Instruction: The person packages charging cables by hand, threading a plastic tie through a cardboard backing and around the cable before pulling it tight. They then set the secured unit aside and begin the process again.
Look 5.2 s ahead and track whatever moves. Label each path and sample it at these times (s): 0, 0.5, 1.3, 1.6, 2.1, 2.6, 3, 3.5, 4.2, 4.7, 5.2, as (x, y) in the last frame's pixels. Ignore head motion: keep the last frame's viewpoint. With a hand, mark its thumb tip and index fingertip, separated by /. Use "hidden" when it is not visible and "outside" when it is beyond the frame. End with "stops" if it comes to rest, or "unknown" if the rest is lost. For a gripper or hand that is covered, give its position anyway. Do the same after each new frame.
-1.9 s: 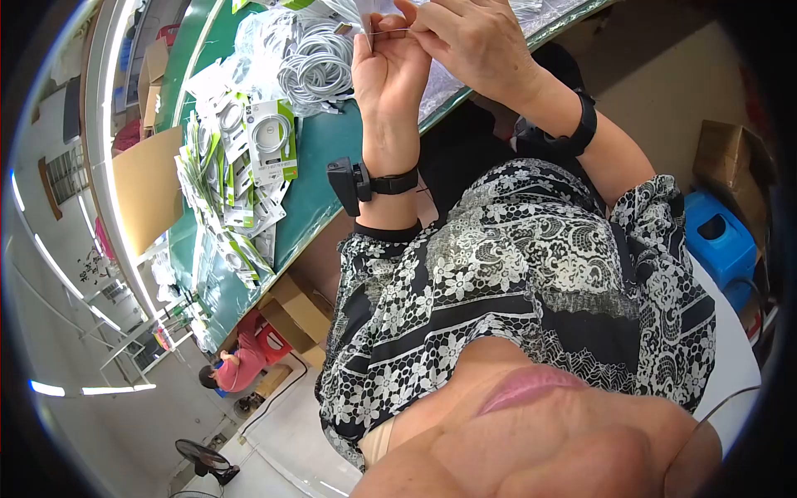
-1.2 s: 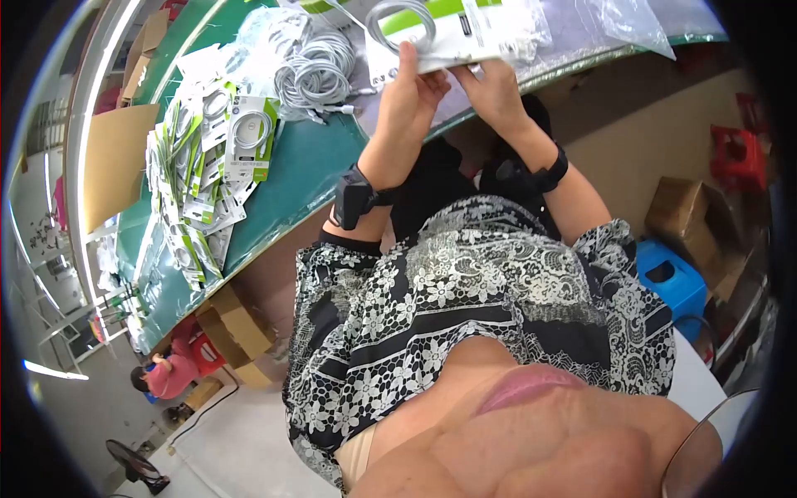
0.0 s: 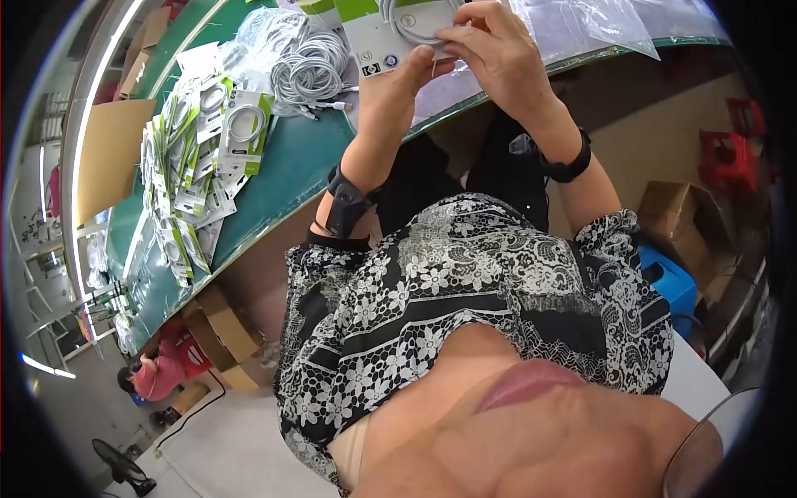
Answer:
green and white cardboard backing card: (408, 25) (420, 20) (447, 14) (487, 22) (497, 38) (466, 15) outside (416, 14) outside (427, 13) (449, 42)
coiled white charging cable: (421, 15) (418, 10) (464, 11) (520, 46) (538, 60) (496, 35) (473, 32) (424, 15) (422, 4) (463, 44) (484, 84)
white plastic zip tie: (435, 57) (436, 40) (465, 37) (462, 32) (458, 22) (452, 10) (450, 28) (448, 49) (435, 39) hidden hidden
left hand: (422, 44)/(427, 31) (422, 40)/(428, 32) (456, 43)/(452, 36) (471, 46)/(465, 28) (467, 49)/(469, 25) (461, 41)/(453, 14) (432, 41)/(420, 24) (413, 39)/(402, 26) (409, 19)/(389, 7) (431, 48)/(417, 37) (424, 59)/(408, 42)
right hand: (458, 45)/(453, 24) (453, 51)/(444, 44) (479, 48)/(478, 47) (482, 53)/(484, 40) (468, 74)/(463, 35) (469, 66)/(463, 50) (467, 52)/(455, 34) (459, 58)/(469, 52) (443, 54)/(439, 35) (442, 52)/(443, 43) (438, 67)/(436, 50)

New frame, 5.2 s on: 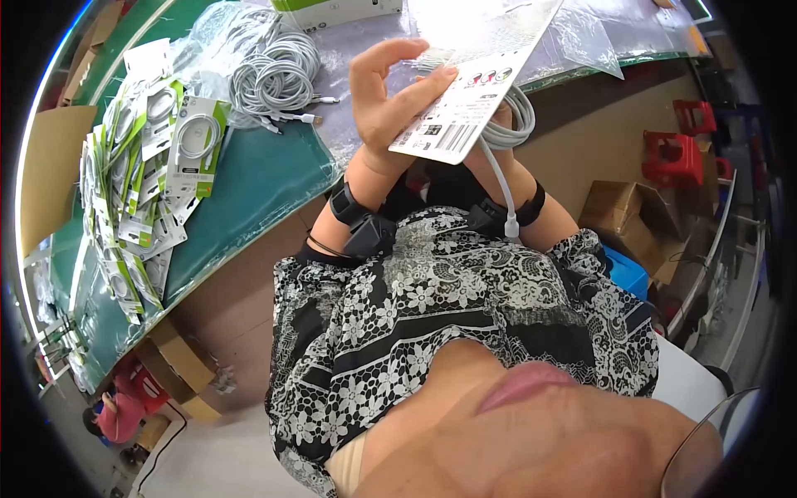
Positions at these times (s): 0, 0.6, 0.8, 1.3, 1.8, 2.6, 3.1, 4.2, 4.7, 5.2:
green and white cardboard backing card: (476, 68) (451, 100) (451, 115) (470, 128) (388, 68) (396, 70) (398, 74) stops
coiled white charging cable: (508, 118) hidden hidden hidden (424, 99) (386, 59) (406, 85) stops
left hand: (453, 85)/(449, 65) (415, 104)/(414, 88) (409, 105)/(416, 99) (421, 113)/(429, 105) (405, 96)/(401, 80) (397, 93)/(384, 75) (399, 98)/(397, 88) (395, 99)/(389, 82) (396, 99)/(391, 86) (401, 105)/(395, 96)
right hand: (451, 90)/(446, 70) (450, 110)/(408, 109) (455, 126)/(418, 120) (476, 137)/(452, 123) (426, 130)/(413, 116) (433, 83)/(426, 77) (419, 95)/(418, 86) (429, 98)/(428, 92) stops

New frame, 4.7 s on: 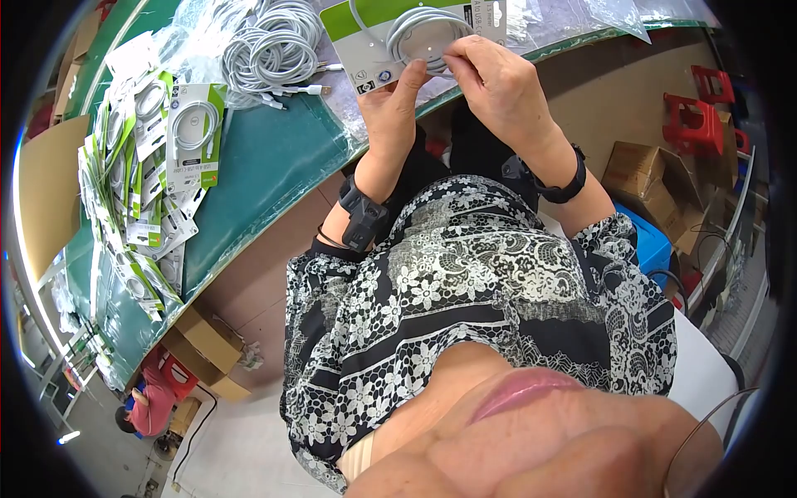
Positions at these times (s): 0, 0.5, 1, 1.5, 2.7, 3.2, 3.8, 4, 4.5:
green and white cardboard backing card: (413, 36) (418, 39) (413, 39) (419, 42) (453, 44) (425, 34) (447, 44) (440, 41) (447, 53)
coiled white charging cable: (428, 40) (432, 43) (426, 42) (434, 46) (453, 43) (419, 28) (429, 43) (426, 37) (434, 47)
white plastic zip tie: (437, 60) (439, 63) (434, 63) (438, 69) (451, 79) (426, 58) (442, 73) (435, 67) (436, 79)
left hand: (418, 63)/(409, 48) (423, 70)/(415, 60) (419, 66)/(412, 62) (424, 73)/(415, 66) (426, 62)/(434, 53) (400, 52)/(408, 44) (433, 77)/(438, 64) (432, 71)/(439, 62) (438, 79)/(441, 69)
right hand: (455, 59)/(457, 52) (456, 59)/(458, 52) (450, 60)/(454, 52) (454, 60)/(455, 56) (451, 79)/(448, 67) (487, 82)/(486, 68) (466, 82)/(459, 68) (465, 75)/(454, 65) (460, 80)/(457, 65)

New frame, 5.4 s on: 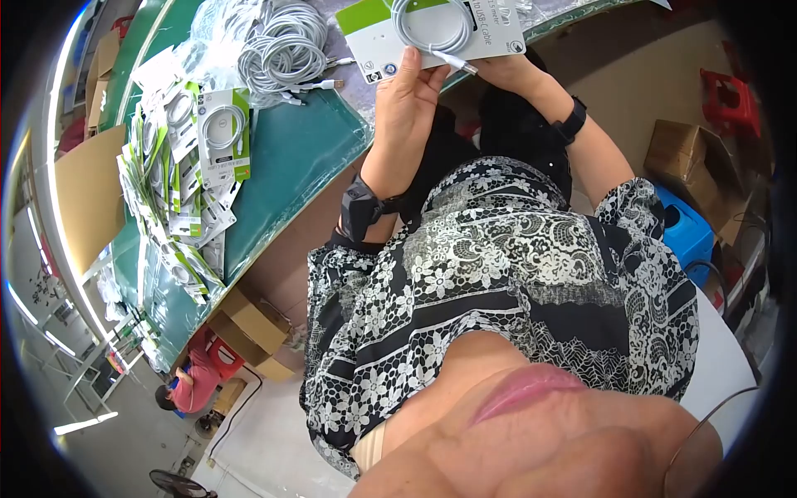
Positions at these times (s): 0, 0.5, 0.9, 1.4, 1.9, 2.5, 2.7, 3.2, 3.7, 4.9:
green and white cardboard backing card: (433, 27) (448, 29) outside (455, 32) (487, 47) (513, 19) (519, 20) (516, 23) (513, 35) (426, 93)
coiled white charging cable: (432, 21) (438, 24) outside (454, 27) (494, 51) (524, 20) (539, 23) (537, 26) (533, 28) (443, 88)
white plastic zip tie: (431, 49) (436, 53) (421, 27) (490, 43) hidden hidden hidden hidden hidden hidden
left hand: (405, 50)/(416, 39) (403, 51)/(416, 39) (388, 30)/(399, 16) (357, 43)/(377, 21) (462, 44)/(471, 30) (488, 34)/(491, 27) (495, 34)/(493, 20) (510, 41)/(497, 16) (504, 49)/(490, 24) (411, 103)/(401, 85)
right hand: (461, 49)/(447, 39) (454, 45)/(439, 29) (438, 46)/(432, 25) (511, 6)/(488, 15) (516, 27)/(498, 21) (532, 60)/(535, 40) (558, 57)/(565, 44) (560, 53)/(560, 6) (560, 45)/(562, 3) (501, 17)/(506, 11)

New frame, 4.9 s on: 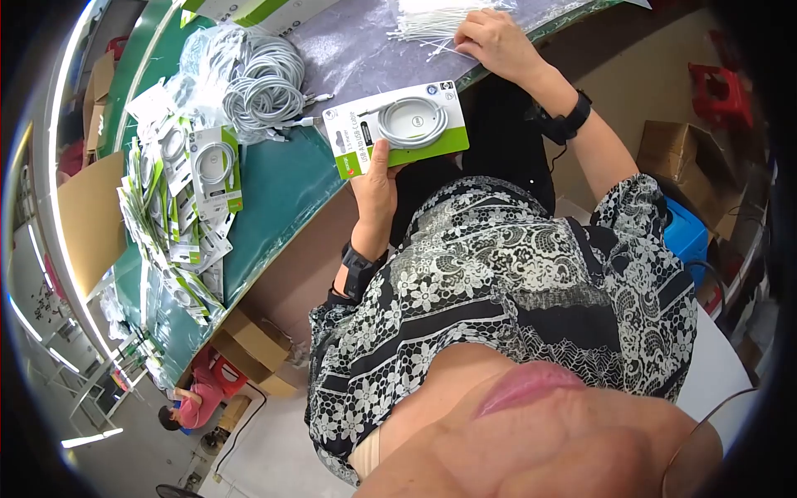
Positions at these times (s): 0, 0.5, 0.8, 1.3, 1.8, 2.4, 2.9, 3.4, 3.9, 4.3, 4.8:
green and white cardboard backing card: (396, 128) (403, 129) (398, 128) (359, 88) (330, 23) (299, 31) (303, 35) (385, 24) (378, 46) (382, 59) (387, 59)
coiled white charging cable: (412, 122) (418, 125) (416, 122) (379, 78) (318, 22) hidden hidden (379, 17) (411, 32) (410, 39) (410, 47)
white plastic zip tie: (441, 49) (430, 52) (425, 60) (399, 39) (358, 9) (346, 43) (342, 57) (392, 74) (426, 89) (431, 98) (423, 103)
left hand: (382, 140)/(373, 121) (386, 143)/(376, 123) (381, 138)/(377, 123) (346, 104)/(341, 87) (307, 57)/(329, 48) (312, 58)/(315, 53) (316, 59)/(319, 57) (347, 59)/(382, 42) (380, 68)/(382, 43) (392, 78)/(389, 49) (379, 80)/(388, 58)
right hand: (466, 44)/(470, 38) (444, 44)/(438, 39) (427, 48)/(421, 47) (422, 43)/(416, 37) (396, 6)/(394, 1) (398, 31)/(398, 22) (391, 39)/(392, 35) (418, 46)/(411, 24) (446, 47)/(417, 26) (445, 66)/(412, 23) (432, 71)/(422, 51)

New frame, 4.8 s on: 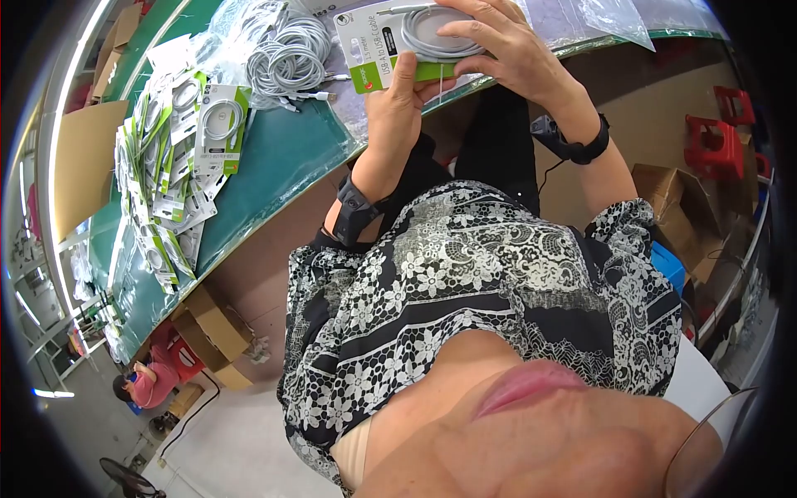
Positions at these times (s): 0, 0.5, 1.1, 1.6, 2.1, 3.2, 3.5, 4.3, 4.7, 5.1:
green and white cardboard backing card: (421, 39) (421, 40) (460, 55) (494, 63) (509, 88) (448, 37) (449, 42) (427, 39) stops
coiled white charging cable: (442, 32) (446, 31) (485, 54) hidden hidden (499, 28) (490, 34) (470, 30) stops
white plastic zip tie: (441, 85) (448, 79) (492, 16) outside (495, 15) (507, 68) (479, 55) (481, 52) stops
left hand: (410, 54)/(419, 42) (413, 54)/(420, 42) (452, 67)/(444, 48) (469, 73)/(471, 40) (471, 79)/(486, 57) (467, 64)/(460, 45) (454, 64)/(438, 41) (435, 60)/(412, 31) (447, 60)/(437, 47) (445, 62)/(446, 53)
right hand: (456, 56)/(455, 33) (471, 61)/(466, 42) (471, 70)/(470, 62) (484, 60)/(476, 37) (467, 76)/(433, 82) (537, 68)/(534, 60) (491, 46)/(497, 41) (501, 58)/(501, 50) (501, 51)/(501, 41) (496, 52)/(496, 41)

